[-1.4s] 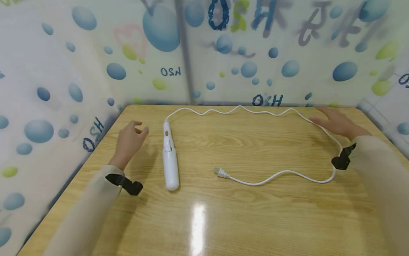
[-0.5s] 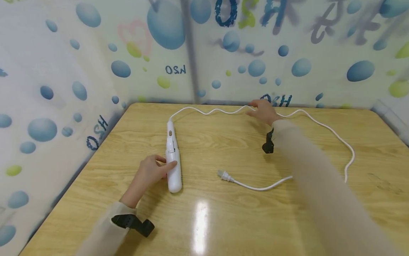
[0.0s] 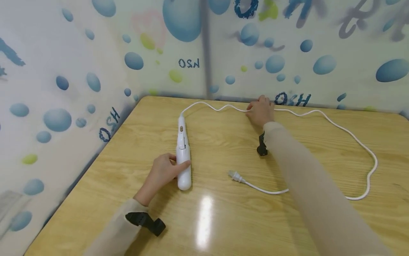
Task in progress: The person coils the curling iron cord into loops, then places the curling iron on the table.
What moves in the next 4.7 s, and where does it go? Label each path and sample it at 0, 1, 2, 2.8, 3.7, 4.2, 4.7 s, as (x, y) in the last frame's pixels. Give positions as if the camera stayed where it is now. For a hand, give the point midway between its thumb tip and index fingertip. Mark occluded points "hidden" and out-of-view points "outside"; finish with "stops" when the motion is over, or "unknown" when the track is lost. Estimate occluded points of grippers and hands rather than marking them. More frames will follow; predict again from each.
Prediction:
white curling iron with power cord: (183, 154) (183, 118) (233, 81) (245, 141) (241, 133) (237, 112) (244, 125)
left hand: (180, 162) (177, 130) (218, 98) (210, 142) (219, 139) (218, 122) (220, 132)
right hand: (243, 111) (274, 92) (335, 146) (285, 137) (304, 84) (314, 91) (308, 76)

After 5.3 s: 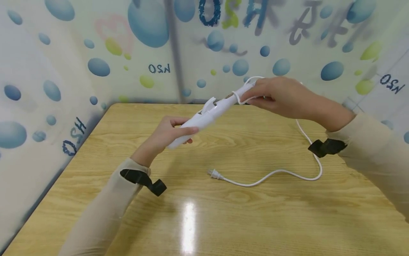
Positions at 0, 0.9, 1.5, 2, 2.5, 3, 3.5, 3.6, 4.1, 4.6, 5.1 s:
white curling iron with power cord: (212, 114) (209, 117) (212, 136) (210, 135) (206, 125) (200, 116) (202, 111) (204, 111) (217, 122) (223, 144) (225, 160)
left hand: (194, 126) (186, 130) (188, 143) (191, 142) (189, 135) (186, 126) (185, 124) (186, 125) (193, 134) (195, 148) (195, 159)
right hand: (243, 102) (253, 106) (251, 103) (247, 98) (242, 104) (244, 114) (249, 121) (251, 122) (251, 128) (254, 133) (250, 129)

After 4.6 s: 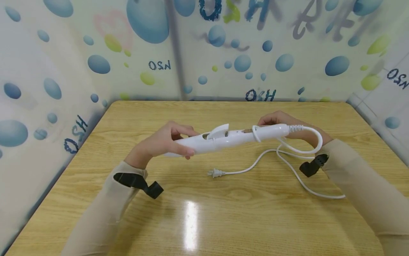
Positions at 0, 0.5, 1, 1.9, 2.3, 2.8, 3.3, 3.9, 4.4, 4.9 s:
white curling iron with power cord: (224, 142) (226, 158) (225, 164) (215, 135) (215, 126) (214, 125) (212, 116) (214, 113) (218, 114) (225, 139)
left hand: (195, 147) (196, 158) (197, 162) (199, 139) (197, 133) (195, 132) (194, 127) (193, 125) (195, 129) (194, 146)
right hand: (256, 130) (252, 126) (251, 117) (253, 127) (258, 127) (260, 123) (248, 129) (250, 132) (253, 128) (255, 131)

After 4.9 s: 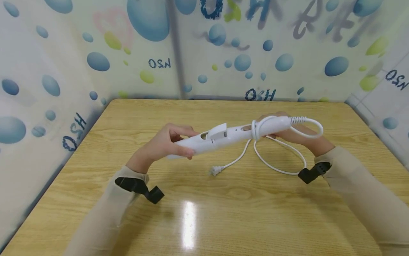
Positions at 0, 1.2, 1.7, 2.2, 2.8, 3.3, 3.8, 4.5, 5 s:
white curling iron with power cord: (226, 138) (221, 164) (218, 140) (218, 127) (218, 133) (220, 128) (215, 118) (213, 117) (215, 127)
left hand: (195, 145) (197, 163) (198, 144) (198, 135) (191, 138) (195, 136) (191, 130) (191, 130) (196, 135)
right hand: (255, 131) (249, 139) (254, 136) (253, 131) (274, 127) (260, 137) (250, 136) (251, 138) (251, 157)

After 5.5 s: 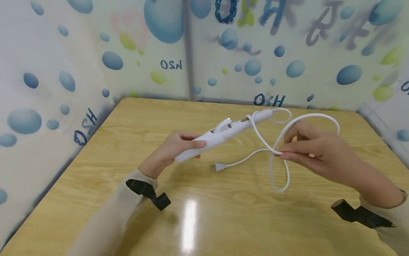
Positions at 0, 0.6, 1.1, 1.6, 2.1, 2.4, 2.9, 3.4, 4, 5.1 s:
white curling iron with power cord: (223, 135) (222, 132) (232, 135) (230, 159) (223, 163) (224, 155) (225, 153) (224, 150) (228, 148) (229, 144)
left hand: (202, 142) (203, 138) (208, 141) (203, 158) (199, 161) (202, 155) (203, 153) (203, 150) (205, 149) (197, 148)
right hand: (277, 161) (281, 159) (263, 154) unknown

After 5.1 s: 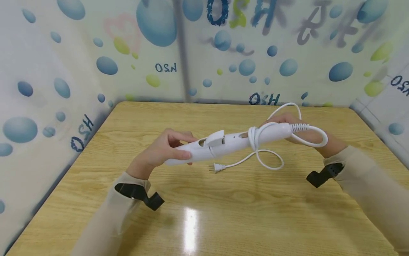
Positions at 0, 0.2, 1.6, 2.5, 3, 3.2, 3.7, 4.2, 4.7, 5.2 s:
white curling iron with power cord: (224, 145) (223, 132) (222, 144) (217, 169) (214, 152) (212, 142) (214, 127) (220, 125) (226, 130) (236, 148)
left hand: (193, 150) (192, 140) (189, 149) (190, 167) (195, 154) (194, 146) (194, 135) (194, 136) (196, 140) (200, 152)

